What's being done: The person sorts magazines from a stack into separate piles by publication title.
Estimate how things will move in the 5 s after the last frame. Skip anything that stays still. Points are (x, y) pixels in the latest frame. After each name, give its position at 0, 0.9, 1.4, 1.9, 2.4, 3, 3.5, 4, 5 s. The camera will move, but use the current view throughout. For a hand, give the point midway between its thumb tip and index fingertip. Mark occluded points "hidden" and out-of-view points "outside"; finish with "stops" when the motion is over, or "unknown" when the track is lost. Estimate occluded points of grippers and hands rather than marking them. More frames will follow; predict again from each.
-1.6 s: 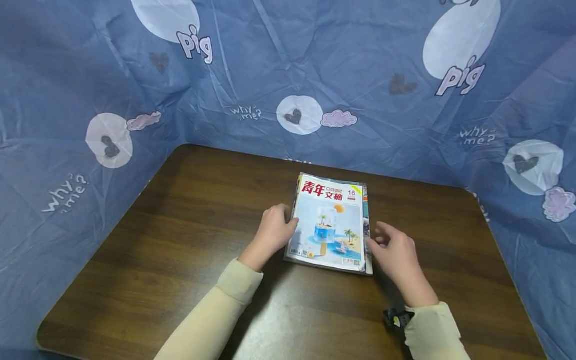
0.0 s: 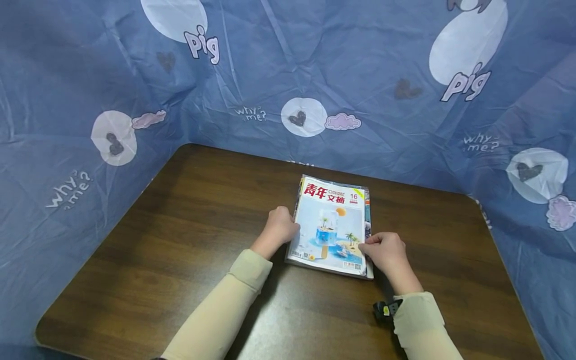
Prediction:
white magazine with red title and popsicle cover: (329, 225) (329, 224) (328, 222) (325, 211) (310, 202) (280, 196) (259, 187) (243, 188) (238, 192)
left hand: (289, 226) (296, 223) (296, 222) (292, 216) (278, 209) (249, 202) (230, 194) (216, 194) (208, 196)
right hand: (356, 243) (352, 241) (353, 242) (351, 230) (334, 223) (302, 215) (279, 207) (263, 207) (259, 210)

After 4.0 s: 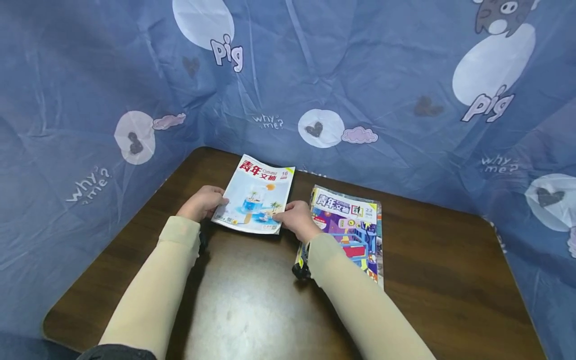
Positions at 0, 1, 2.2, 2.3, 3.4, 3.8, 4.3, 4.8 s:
left hand: (228, 198) (220, 200) (285, 193) (291, 198) (302, 217) (303, 218) (305, 221) (307, 223)
right hand: (275, 214) (271, 217) (324, 211) (333, 213) (385, 237) (382, 239) (374, 240) (373, 241)

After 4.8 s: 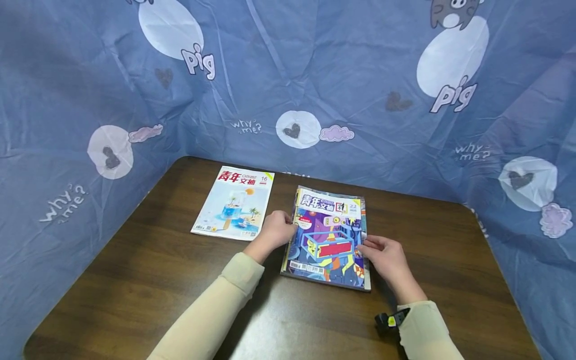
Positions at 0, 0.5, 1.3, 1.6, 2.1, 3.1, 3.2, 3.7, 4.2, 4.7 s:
purple illustrated magazine, issue 22: (327, 236) (326, 236) (328, 235) (328, 234) (328, 234) (323, 233) (319, 235) (296, 244) (272, 256) (243, 273)
left hand: (291, 223) (291, 217) (296, 204) (303, 199) (301, 203) (296, 200) (292, 201) (274, 207) (251, 218) (227, 232)
right hand: (356, 237) (356, 237) (356, 245) (356, 245) (356, 245) (344, 253) (341, 254) (321, 268) (300, 282) (269, 298)

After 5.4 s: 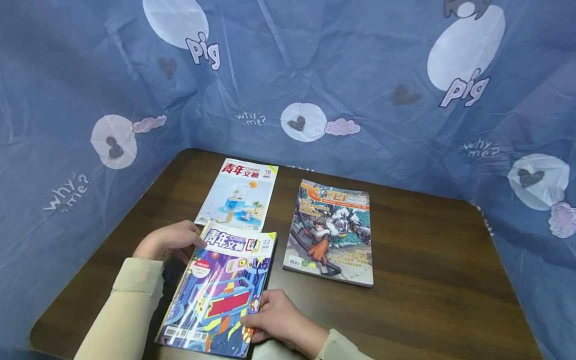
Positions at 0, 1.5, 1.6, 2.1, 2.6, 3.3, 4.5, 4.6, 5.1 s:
left hand: (210, 245) (196, 236) (197, 232) (220, 217) (252, 215) (283, 211) (290, 215) stops
right hand: (243, 310) (245, 319) (248, 319) (259, 293) (287, 258) (350, 218) (370, 230) stops

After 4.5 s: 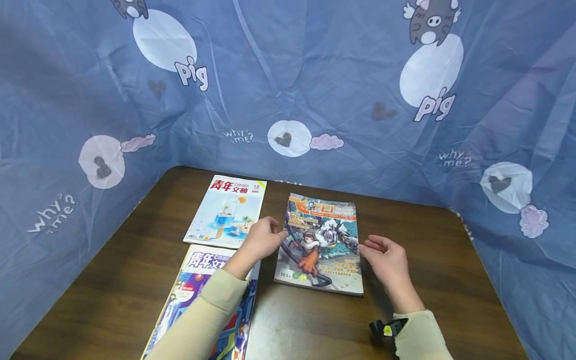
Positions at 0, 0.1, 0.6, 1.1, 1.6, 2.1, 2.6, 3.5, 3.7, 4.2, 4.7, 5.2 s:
comic magazine with orange title: (320, 242) (320, 242) (320, 242) (320, 242) (320, 243) (321, 241) (322, 241) (334, 239) (342, 239) (363, 243) (381, 246) (399, 248)
left hand: (280, 227) (280, 226) (283, 225) (282, 230) (281, 232) (284, 231) (289, 231) (297, 229) (305, 231) (323, 234) (339, 235) (356, 238)
right hand: (357, 238) (357, 238) (357, 240) (355, 240) (354, 241) (353, 242) (353, 242) (359, 244) (366, 245) (386, 246) (403, 248) (421, 249)

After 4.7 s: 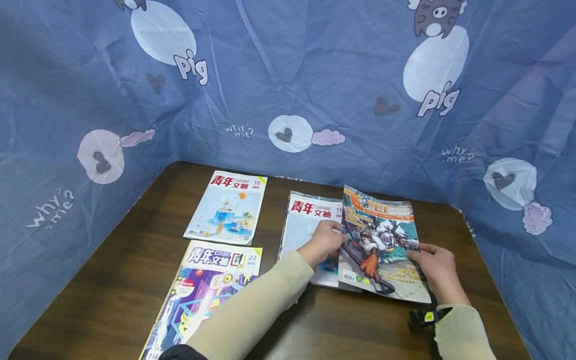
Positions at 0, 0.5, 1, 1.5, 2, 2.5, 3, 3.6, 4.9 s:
comic magazine with orange title: (383, 243) (400, 245) (413, 248) (419, 248) stops
left hand: (340, 232) (357, 235) (369, 241) (372, 245) (375, 246) (375, 247) (377, 241) (369, 226) (293, 222)
right hand: (405, 245) (422, 246) (434, 248) (442, 248) (444, 250) (444, 251) (440, 240) (412, 229) (369, 239)

